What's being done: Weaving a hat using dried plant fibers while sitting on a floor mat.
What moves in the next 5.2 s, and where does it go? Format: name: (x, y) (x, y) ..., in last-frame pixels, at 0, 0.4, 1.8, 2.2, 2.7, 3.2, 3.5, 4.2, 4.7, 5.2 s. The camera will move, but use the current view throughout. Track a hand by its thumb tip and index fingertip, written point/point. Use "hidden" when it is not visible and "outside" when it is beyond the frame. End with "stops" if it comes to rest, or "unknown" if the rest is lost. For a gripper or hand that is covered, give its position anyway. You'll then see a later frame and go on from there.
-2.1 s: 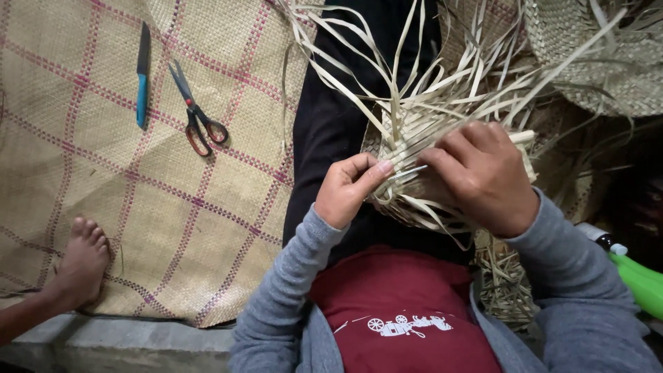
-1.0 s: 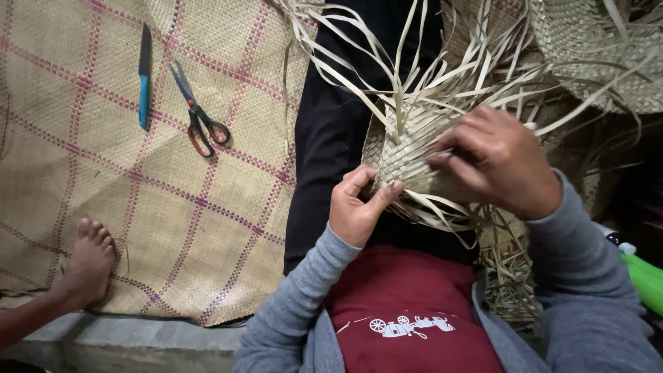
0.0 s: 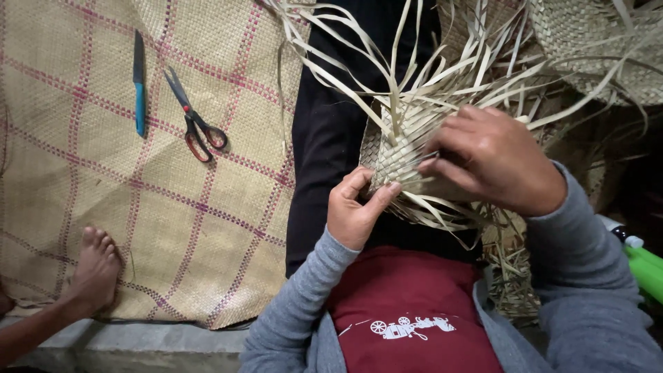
left hand: (396, 191)/(388, 187) (396, 190)/(371, 171) (386, 187)/(381, 160) (389, 194)/(383, 160) (397, 203)/(389, 174) (391, 199)/(387, 171) (385, 192)/(384, 166) (386, 187)/(388, 189) stops
right hand: (423, 168)/(438, 157) (415, 167)/(428, 158) (423, 176)/(435, 167) (424, 175)/(436, 164) (427, 177)/(437, 167) (426, 178)/(438, 170) (424, 175)/(436, 168) (419, 177)/(431, 169) (418, 172)/(435, 164) (435, 189)/(423, 174)

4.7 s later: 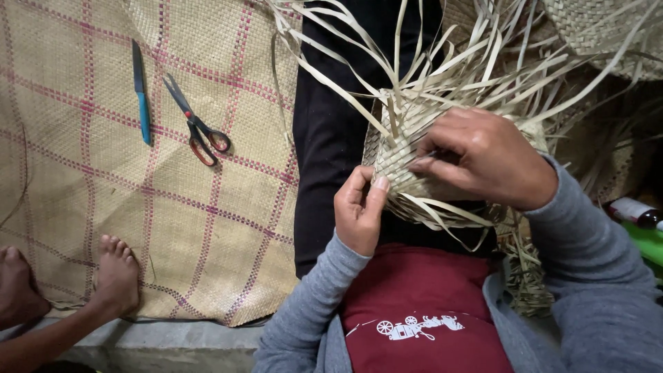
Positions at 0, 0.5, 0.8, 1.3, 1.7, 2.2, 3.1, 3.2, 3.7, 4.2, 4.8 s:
metal-tipped weaving tool with pale handle: hidden (474, 161) (476, 160) (479, 157) (472, 151) (470, 154) (455, 146) (452, 146) (451, 143) hidden hidden
left hand: (381, 183)/(387, 183) (384, 185)/(388, 187) (385, 186)/(390, 186) (385, 188)/(393, 185) (391, 194)/(396, 187) (391, 193)/(395, 186) (385, 179)/(387, 184) (382, 177)/(389, 181) (374, 175)/(384, 187) (386, 184)/(388, 188) (377, 179)/(387, 187)
right hand: (414, 166)/(432, 156) (432, 183)/(419, 168) (430, 182)/(422, 167) (428, 180)/(427, 166) (442, 189)/(424, 173) (440, 184)/(429, 167) (423, 172)/(429, 156) (420, 170)/(427, 156) (415, 163)/(430, 157) stops

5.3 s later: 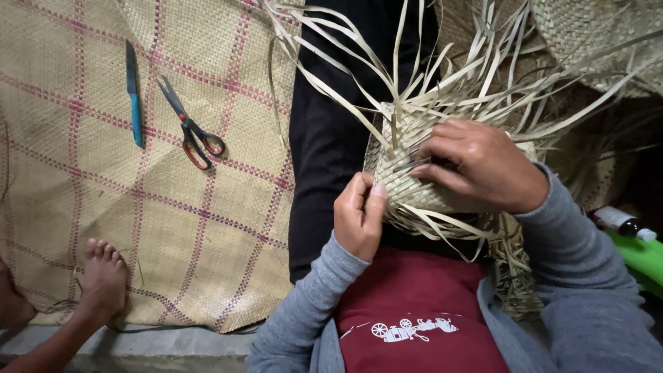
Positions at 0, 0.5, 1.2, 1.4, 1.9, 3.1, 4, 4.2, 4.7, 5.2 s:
partly woven straw hat: (427, 161) (427, 162) (426, 164) (427, 163) (429, 172) (431, 172) (438, 162) (436, 163) (439, 168) (440, 173)
long dried fiber strip: hidden hidden hidden hidden hidden hidden hidden hidden (403, 178) (305, 234)
left hand: (379, 190)/(384, 192) (382, 185)/(382, 195) (383, 178)/(383, 185) (383, 170)/(386, 176) (383, 167)/(392, 178) (391, 171)/(399, 173) (396, 195)/(391, 150) (402, 195)/(405, 168) (401, 181)/(410, 178) (269, 229)/(277, 228)
right hand: (417, 174)/(427, 166) (415, 178)/(427, 170) (417, 182)/(427, 172) (417, 177)/(427, 163) (434, 201)/(428, 183) (432, 201)/(421, 186) (431, 174)/(430, 162) (425, 172)/(427, 167) (428, 168)/(430, 167) (429, 173)/(428, 161)

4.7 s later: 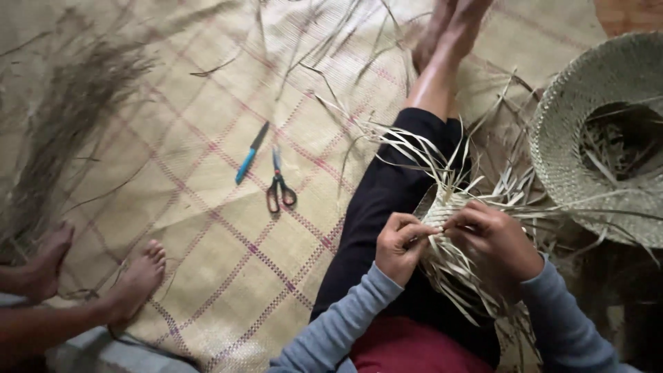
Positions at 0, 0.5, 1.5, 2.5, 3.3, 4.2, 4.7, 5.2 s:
partly woven straw hat: (458, 230) (458, 243) (460, 232) (483, 257) (505, 287) (509, 294) (497, 298) (477, 305)
long dried fiber strip: (431, 231) (365, 227) (338, 243) (364, 301) (338, 255) (349, 247) (347, 257) (350, 249)
left hand: (429, 236)/(436, 230) (344, 216)/(349, 216) (231, 215)/(242, 207) (337, 250)/(369, 251) (374, 133)/(366, 109) (427, 183)/(403, 168) (407, 170)/(393, 165) (478, 156)/(494, 162)
right hand: (450, 231)/(451, 230) (450, 241)/(449, 231) (475, 253)/(471, 244) (503, 282)/(497, 276) (520, 329)/(511, 317) (502, 325)/(502, 322) (499, 309)/(498, 305) (471, 329)/(469, 327)

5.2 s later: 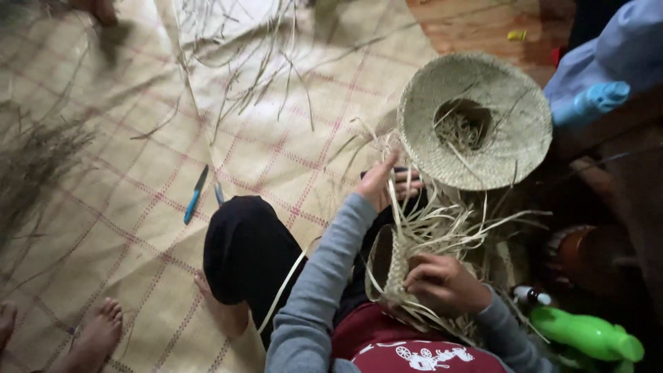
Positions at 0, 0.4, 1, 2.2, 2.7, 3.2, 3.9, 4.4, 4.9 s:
partly woven straw hat: (414, 271) (413, 270) (406, 238) (399, 229) (405, 232) (398, 237) (398, 246) (397, 243) (400, 230)
long dried fiber strip: (302, 255) (313, 261) (330, 271) (332, 271) (345, 267) (297, 172) (222, 178) (220, 220) (351, 269)
left hand: (388, 153)/(404, 160) (368, 107)/(365, 87) (318, 246)/(320, 233) (378, 247)/(358, 236) (376, 244)/(372, 241) (277, 151)/(279, 155) (91, 97)/(89, 91) (112, 124)/(112, 117) (339, 224)/(341, 227)
right hand: (413, 289)/(411, 288) (411, 282)/(408, 281) (408, 248)/(406, 248) (385, 226)/(385, 224) (392, 232)/(390, 230) (383, 236)/(381, 232) (391, 247)/(389, 246) (396, 248)/(393, 246) (384, 235)/(386, 222)

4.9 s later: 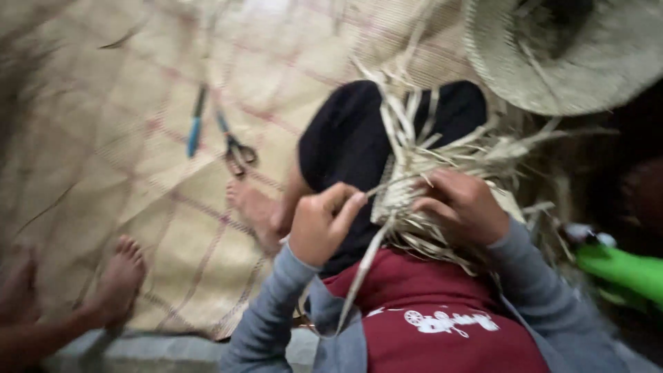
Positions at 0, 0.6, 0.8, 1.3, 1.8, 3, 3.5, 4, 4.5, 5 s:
partly woven straw hat: (433, 197) (451, 196) (441, 191) (435, 191) (434, 195) (445, 190) (452, 185) (449, 187) (445, 197) (448, 206)
long dried fiber strip: (371, 254) (370, 253) (358, 256) (345, 258) (340, 274) (347, 259) (359, 266) (354, 255) stops
left hand: (357, 197)/(359, 199) (404, 193)/(410, 177) (382, 190)/(391, 184) (373, 207)/(373, 204) (383, 223)/(382, 227) (387, 212)/(373, 207) (399, 201)/(386, 209) (395, 215)/(392, 210) (380, 218)/(380, 217) (384, 219)/(380, 218)
right hand: (412, 204)/(416, 184) (412, 186)/(413, 194) (407, 202)/(411, 192) (410, 204)/(412, 198) (412, 204)/(410, 198) (417, 206)/(414, 200) (415, 198)/(416, 197) (424, 199)/(416, 197) (499, 194)/(474, 181) unknown

